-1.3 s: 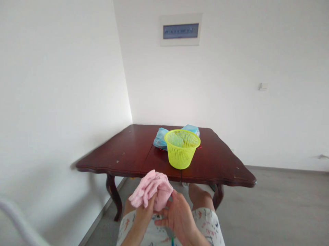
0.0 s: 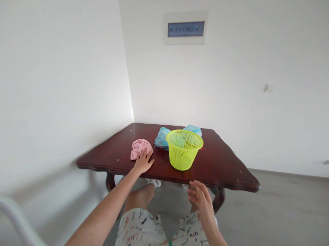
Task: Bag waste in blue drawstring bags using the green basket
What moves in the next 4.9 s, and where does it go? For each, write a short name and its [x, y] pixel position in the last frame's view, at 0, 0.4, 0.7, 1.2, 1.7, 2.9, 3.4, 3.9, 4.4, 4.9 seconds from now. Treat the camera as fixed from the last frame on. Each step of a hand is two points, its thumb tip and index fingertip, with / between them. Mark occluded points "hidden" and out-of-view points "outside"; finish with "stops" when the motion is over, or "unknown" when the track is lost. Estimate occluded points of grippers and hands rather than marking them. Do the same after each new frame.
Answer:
green plastic mesh basket: [184, 150] [184, 150] [184, 150] [184, 150] [179, 148] [176, 147] stops
filled blue bag with red drawstring: [193, 131] [193, 131] [193, 131] [193, 131] [193, 131] [193, 131] [193, 131] [190, 134] [190, 136] [195, 144]
left hand: [153, 160]/[151, 152] [152, 157]/[149, 149] [151, 158]/[150, 151] [162, 158]/[164, 158] [163, 156]/[167, 154] [164, 156]/[166, 156] [162, 157]/[164, 156] [162, 157]/[165, 155] [162, 157]/[165, 155] [159, 155]/[161, 154]
right hand: [196, 186]/[194, 183] [191, 171]/[192, 163] [192, 170]/[190, 164] [193, 157]/[192, 157] [190, 158]/[189, 158] [186, 162]/[187, 156] [190, 152]/[190, 148] [188, 152]/[191, 153] [196, 155]/[194, 153] [209, 158]/[208, 160]

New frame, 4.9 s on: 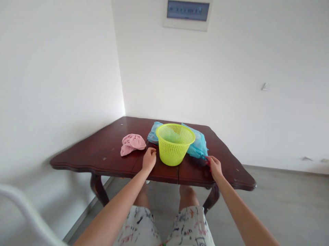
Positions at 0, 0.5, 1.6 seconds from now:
filled blue bag with red drawstring: [196, 142] [201, 145] [204, 155]
left hand: [153, 153]/[156, 152] [170, 164]/[167, 175] [194, 169]/[194, 168]
right hand: [207, 156]/[205, 159] [206, 158]/[207, 164] [199, 168]/[201, 174]

